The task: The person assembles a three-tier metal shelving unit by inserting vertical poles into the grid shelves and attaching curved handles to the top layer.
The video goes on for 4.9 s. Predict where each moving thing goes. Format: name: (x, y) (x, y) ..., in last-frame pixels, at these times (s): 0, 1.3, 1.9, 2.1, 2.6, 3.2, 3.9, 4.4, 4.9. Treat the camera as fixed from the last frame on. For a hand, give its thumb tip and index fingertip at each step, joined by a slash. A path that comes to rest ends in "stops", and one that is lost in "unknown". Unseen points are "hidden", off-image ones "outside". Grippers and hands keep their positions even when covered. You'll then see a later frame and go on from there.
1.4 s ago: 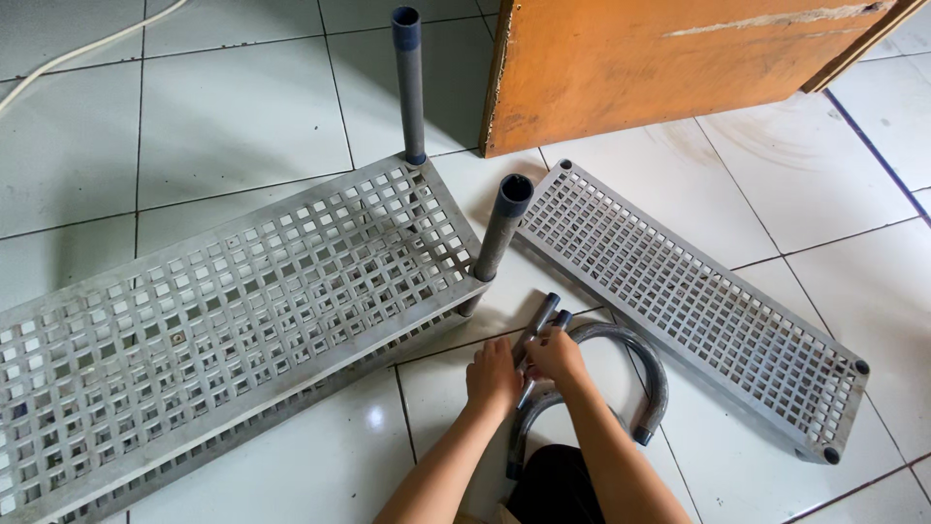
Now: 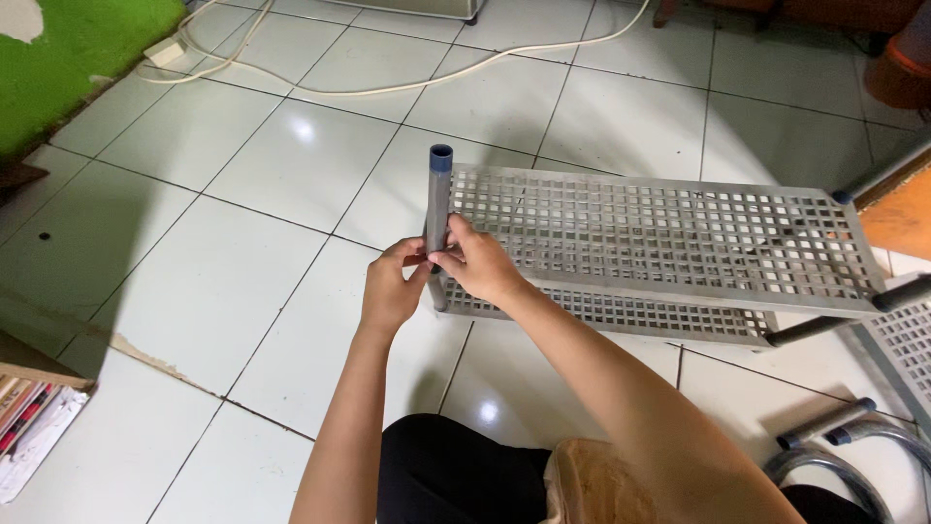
gray pole with blue ends: (438, 207) (408, 234) (408, 234) (408, 234) (408, 234) (408, 234) (415, 241) (410, 243) (392, 234)
gray pole with blue ends: (826, 424) (826, 424) (826, 424) (807, 420) (756, 420) (538, 174) (438, 128) (436, 134) (422, 141)
left hand: (430, 263)/(428, 241) (708, 385)/(710, 357) (763, 453)/(758, 430) (750, 454)/(744, 432) (740, 430)/(724, 435) (430, 283)/(394, 252) (428, 265)/(411, 255) (429, 267)/(403, 247) (500, 279)/(451, 257)
right hand: (434, 257)/(445, 236) (698, 380)/(703, 362) (776, 442)/(778, 429) (782, 443)/(785, 423) (759, 424)/(767, 391) (526, 225)/(537, 206) (439, 168)/(445, 154) (441, 173)/(445, 156) (646, 285)/(663, 261)

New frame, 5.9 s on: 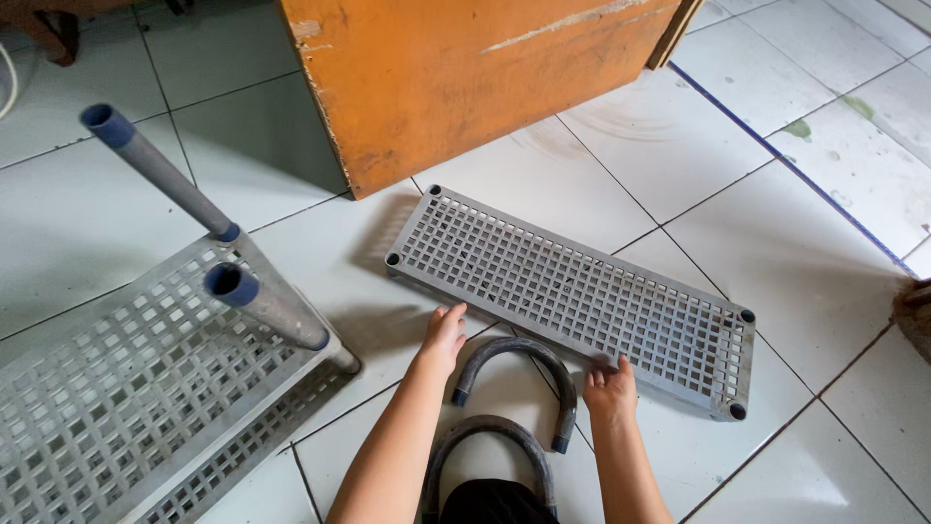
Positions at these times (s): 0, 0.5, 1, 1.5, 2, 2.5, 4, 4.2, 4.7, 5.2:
gray grid shelf: (570, 295) (589, 296) (590, 138) hidden hidden hidden outside outside outside outside
left hand: (463, 307)/(447, 306) (487, 265)/(482, 251) (212, 279)/outside unknown
right hand: (625, 354)/(613, 356) (667, 349)/(659, 347) (748, 283)/(734, 264) (200, 122)/(183, 133) outside outside outside outside outside outside

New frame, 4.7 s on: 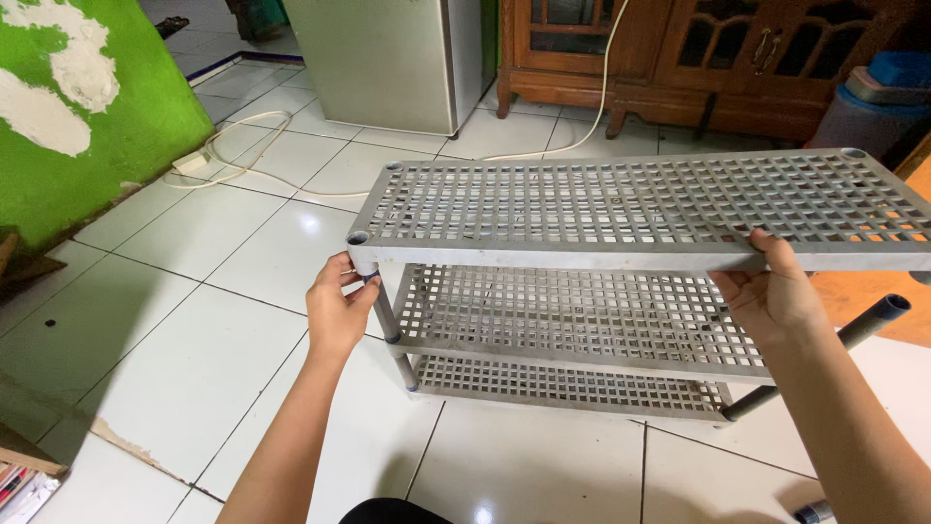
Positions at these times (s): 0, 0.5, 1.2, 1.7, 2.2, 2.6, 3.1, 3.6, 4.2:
gray grid shelf: (633, 208) (634, 208) (640, 213) (596, 225) (572, 224) (566, 222) (564, 225) (581, 230) (602, 236)
left hand: (376, 280)/(362, 258) (372, 276)/(361, 256) (380, 273)/(333, 240) (594, 296)/(629, 246) (593, 267)/(662, 248) (596, 269)/(660, 247) (586, 269)/(653, 250) (697, 259)/(701, 213) (844, 191)/(800, 186)
right hand: (760, 234)/(739, 239) (755, 234)/(737, 235) (742, 245)/(723, 244) (733, 264)/(703, 267) (849, 311)/(890, 300) (849, 305)/(868, 294) (852, 310)/(863, 299) (870, 248)/(857, 223) (813, 222)/(800, 219)

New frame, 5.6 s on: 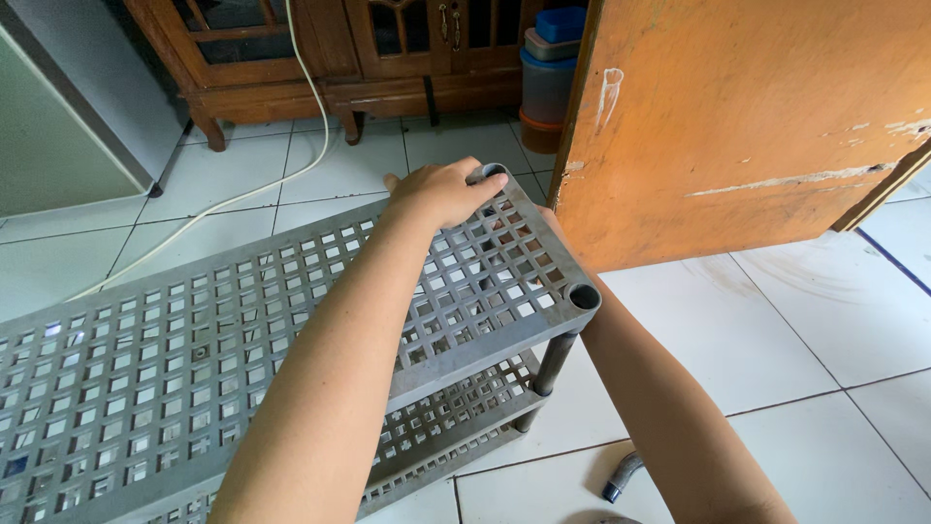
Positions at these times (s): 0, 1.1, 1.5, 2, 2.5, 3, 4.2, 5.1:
gray grid shelf: (255, 339) (298, 362) stops
dark U-shaped handle: (626, 472) (626, 472) (626, 472) (677, 444) (862, 123) (536, 74) (524, 104) (534, 192)
left hand: (505, 180)/(482, 181) (595, 207)/(570, 162) (707, 398)/(705, 381) (622, 486)/(613, 462) (652, 177)/(655, 142) (485, 148)/(476, 113) (483, 160)/(464, 105) outside/(563, 508)
right hand: (505, 224)/(502, 223) (576, 265)/(570, 249) (672, 418)/(677, 407) (709, 508)/(716, 499) (890, 287)/(913, 248) (599, 232)/(636, 162) (581, 275)/(628, 196) outside

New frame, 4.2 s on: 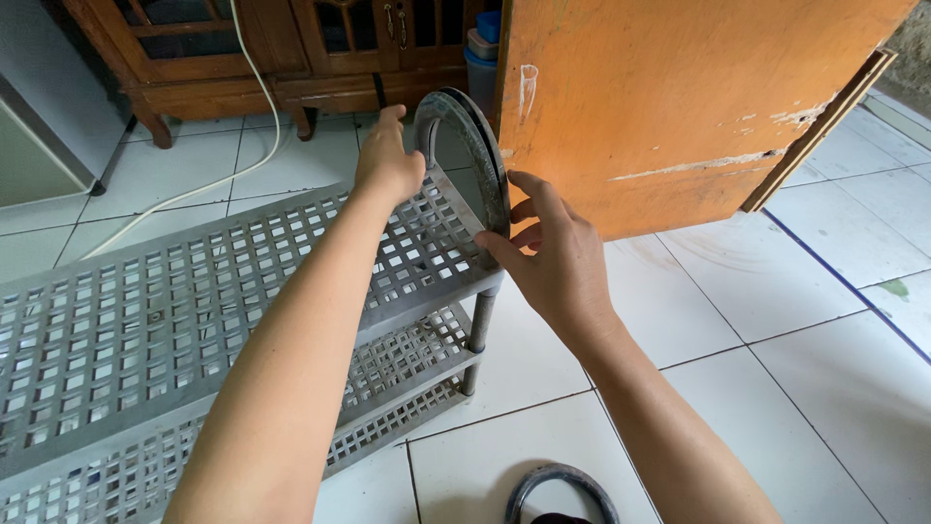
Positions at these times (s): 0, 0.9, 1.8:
dark U-shaped handle: (455, 103) (474, 184) (474, 184)
dark U-shaped handle: (560, 472) (557, 469) (11, 480)
left hand: (415, 152)/(396, 104) (519, 499)/(508, 470) outside
right hand: (481, 239)/(516, 174) (598, 511)/(613, 495) (147, 447)/(115, 387)

